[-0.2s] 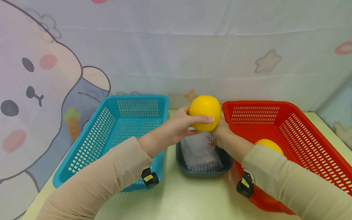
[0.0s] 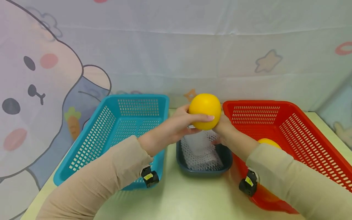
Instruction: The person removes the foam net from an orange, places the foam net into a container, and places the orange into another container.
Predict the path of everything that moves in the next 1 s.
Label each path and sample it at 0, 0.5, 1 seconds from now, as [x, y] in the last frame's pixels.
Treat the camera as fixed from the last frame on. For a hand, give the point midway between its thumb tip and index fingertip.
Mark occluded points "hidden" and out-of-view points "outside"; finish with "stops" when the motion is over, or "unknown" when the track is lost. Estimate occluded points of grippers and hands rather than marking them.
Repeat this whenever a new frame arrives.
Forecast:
white foam net: [212, 136] [217, 137] [220, 138]
right hand: [203, 117] [214, 114] [223, 112]

